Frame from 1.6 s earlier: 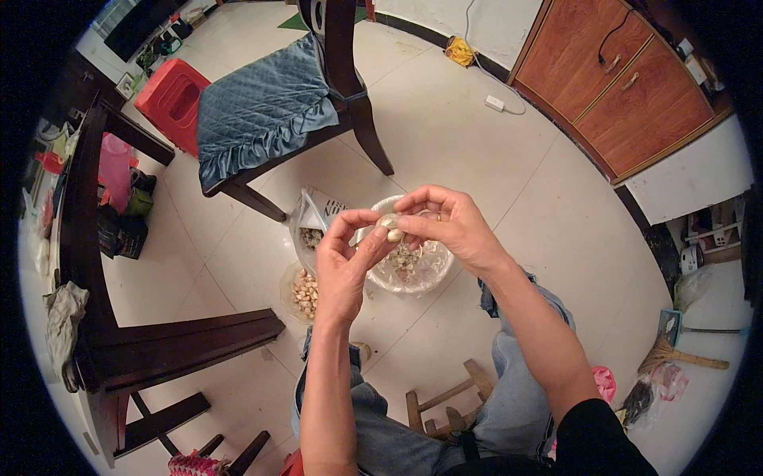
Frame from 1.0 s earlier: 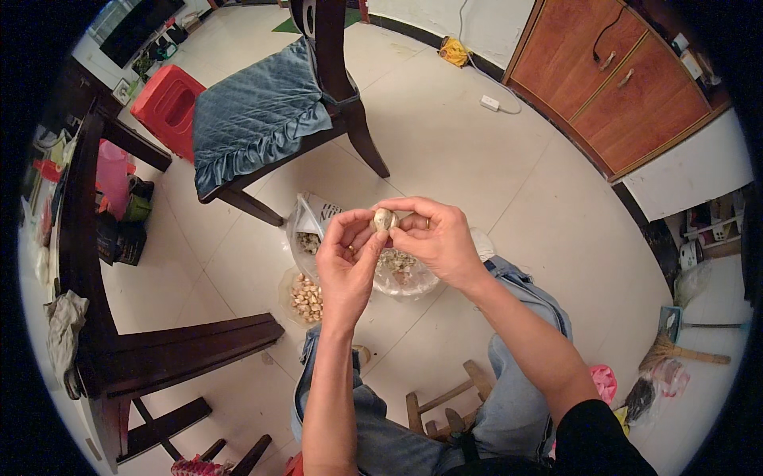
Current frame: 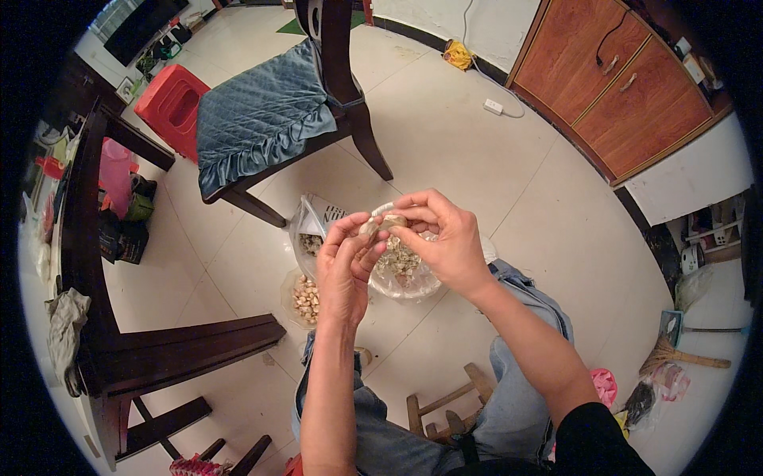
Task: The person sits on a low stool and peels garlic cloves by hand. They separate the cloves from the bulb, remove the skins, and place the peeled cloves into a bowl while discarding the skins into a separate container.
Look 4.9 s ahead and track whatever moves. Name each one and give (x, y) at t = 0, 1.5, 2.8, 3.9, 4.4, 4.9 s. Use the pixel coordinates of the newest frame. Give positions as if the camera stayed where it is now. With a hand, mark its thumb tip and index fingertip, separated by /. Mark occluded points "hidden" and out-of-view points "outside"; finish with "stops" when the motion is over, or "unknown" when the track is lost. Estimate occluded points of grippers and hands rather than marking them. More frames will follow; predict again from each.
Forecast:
garlic clove: (395, 221) (397, 231) (399, 227) (424, 243) (428, 233) (430, 231)
garlic clove: (370, 228) (355, 254) (358, 256) (375, 243) (385, 224) (391, 228)
garlic clove: (365, 230) (350, 257) (353, 258) (371, 243) (380, 225) (385, 231)
left hand: (365, 231)/(366, 216) (382, 235)/(385, 237) (387, 233)/(387, 233) (330, 219)/(381, 207) (386, 235)/(381, 209) (385, 239)/(380, 222)
right hand: (399, 226)/(402, 208) (403, 237)/(396, 225) (404, 230)/(399, 221) (388, 245)/(391, 233) (395, 228)/(392, 227) (395, 237)/(398, 228)

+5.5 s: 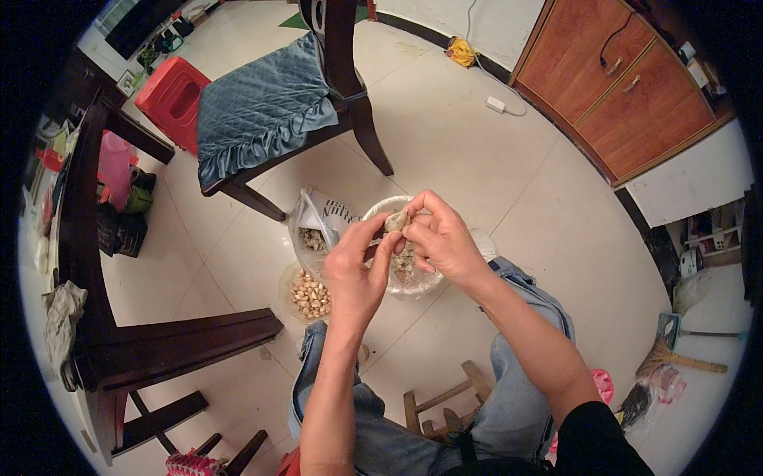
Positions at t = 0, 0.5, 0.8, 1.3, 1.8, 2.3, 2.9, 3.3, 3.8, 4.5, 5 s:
garlic clove: (401, 220) (394, 226) (396, 221) (396, 224) (395, 221) (408, 224) (423, 226) (413, 228) hidden hidden hidden
garlic clove: (393, 223) (367, 216) (363, 226) (356, 243) (356, 245) (365, 241) (374, 236) (385, 227) (392, 220) (397, 220) (399, 212)
left hand: (397, 235)/(388, 215) (363, 216)/(374, 215) (374, 219)/(385, 215) (383, 220)/(385, 217) (382, 220)/(384, 220) (370, 218)/(394, 220) (332, 214)/(381, 202) (341, 218)/(386, 200) (393, 236)/(385, 212) (386, 235)/(385, 223) (376, 225)/(376, 219)
right hand: (405, 223)/(407, 220) (403, 220)/(401, 219) (412, 214)/(406, 214) (408, 214)/(401, 218) (412, 215)/(399, 216) (405, 213)/(405, 220) (393, 237)/(388, 221) (385, 231)/(388, 226) (408, 209)/(397, 216) (410, 211)/(399, 217) (418, 205)/(405, 212)

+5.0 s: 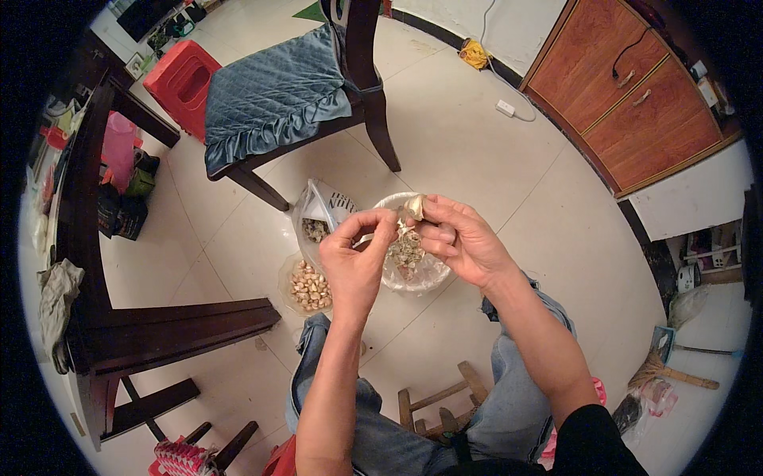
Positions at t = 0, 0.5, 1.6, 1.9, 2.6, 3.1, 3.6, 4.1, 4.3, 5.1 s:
left hand: (389, 218)/(389, 212) (408, 228)/(402, 208) (394, 226)/(388, 213) (404, 230)/(398, 214) (408, 232)/(402, 216) (408, 235)/(405, 216) (407, 233)/(402, 222) (407, 232)/(403, 221) (403, 236)/(401, 225) (407, 230)/(403, 220)
right hand: (433, 201)/(419, 207) (422, 209)/(406, 210) (419, 213)/(400, 204) (421, 213)/(405, 206) (419, 217)/(405, 208) (420, 220)/(406, 210) (421, 217)/(407, 209) (422, 216)/(408, 208) (423, 215)/(408, 207) (438, 197)/(421, 201)

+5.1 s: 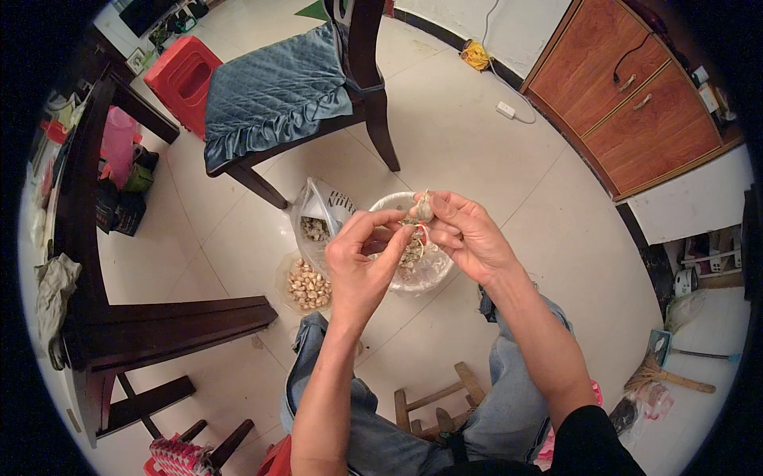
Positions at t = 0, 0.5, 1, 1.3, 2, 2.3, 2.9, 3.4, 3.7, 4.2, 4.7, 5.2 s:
garlic clove: hidden hidden (439, 216) (438, 219) hidden hidden hidden hidden hidden hidden hidden (415, 233)
garlic clove: (423, 209) (415, 219) (409, 220) (408, 222) (409, 220) (408, 216) (423, 202) (415, 221) (414, 220) (413, 224) (400, 227) (404, 218)
left hand: (407, 230)/(402, 220) (401, 229)/(398, 221) (397, 223)/(398, 220) (397, 225)/(399, 223) (392, 225)/(395, 220) (398, 222)/(396, 211) (405, 232)/(402, 225) (404, 226)/(403, 219) (404, 228)/(403, 219) (403, 233)/(402, 222) (386, 223)/(383, 223) (373, 218)/(362, 191)
right hand: (438, 196)/(421, 201) (427, 209)/(417, 210) (420, 216)/(413, 210) (414, 222)/(410, 214) (423, 213)/(418, 208) (423, 209)/(418, 206) (440, 193)/(431, 197) (425, 208)/(422, 210) (423, 208)/(421, 210) (420, 208)/(421, 213) (409, 207)/(406, 214) (405, 195)/(386, 201)

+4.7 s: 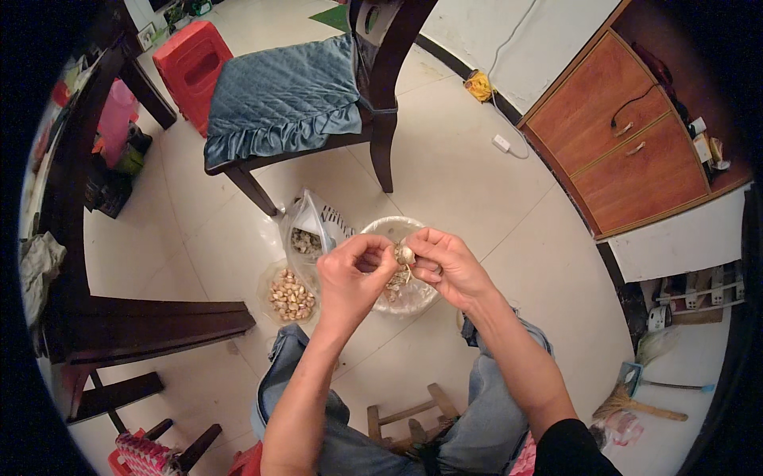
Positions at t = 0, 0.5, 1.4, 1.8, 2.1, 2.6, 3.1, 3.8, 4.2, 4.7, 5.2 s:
left hand: (391, 249)/(388, 249) (380, 243)/(372, 215) (375, 243)/(361, 213) (353, 253)/(340, 222) (357, 258)/(347, 230) (355, 268)/(347, 239) (313, 301)/(307, 272) (300, 316)/(288, 286) (297, 318)/(289, 289) (303, 321)/(294, 293) (346, 332)/(345, 308)
right hand: (414, 237)/(410, 243) (410, 224)/(389, 226) (302, 286)/(300, 288) (300, 264)/(300, 267) (310, 266)/(316, 253) (291, 264)/(291, 264) (332, 229)/(329, 221) (314, 234)/(313, 230) (313, 248)/(316, 235) (316, 247)/(319, 233) (315, 238)/(321, 232)

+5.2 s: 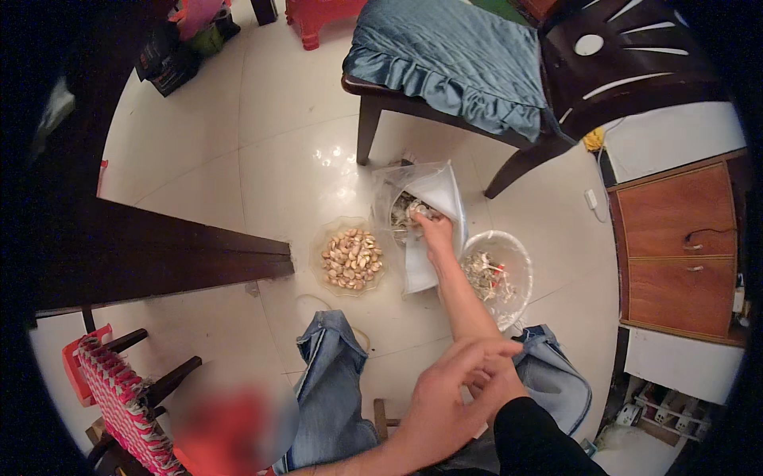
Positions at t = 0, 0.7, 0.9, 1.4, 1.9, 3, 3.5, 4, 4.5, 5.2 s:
garlic bulb: (418, 212) (534, 299) (552, 304) (558, 302) (559, 308) (556, 295) (554, 297) (544, 295) (551, 305) (550, 300)
left hand: (512, 377)/(519, 349) (543, 317)/(534, 283) (553, 321)/(545, 284) (557, 320)/(553, 290) (557, 322)/(555, 293) (559, 308)/(551, 272) (559, 303)/(553, 270) (547, 311)/(545, 268) (547, 319)/(552, 287) (553, 320)/(548, 284)
right hand: (418, 213)/(425, 208) (554, 304)/(538, 288) (571, 310)/(555, 292) (568, 315)/(562, 297) (574, 314)/(561, 305) (573, 305)/(566, 291) (578, 298)/(571, 290) (559, 295)/(559, 275) (569, 304)/(562, 294) (567, 305)/(554, 285)

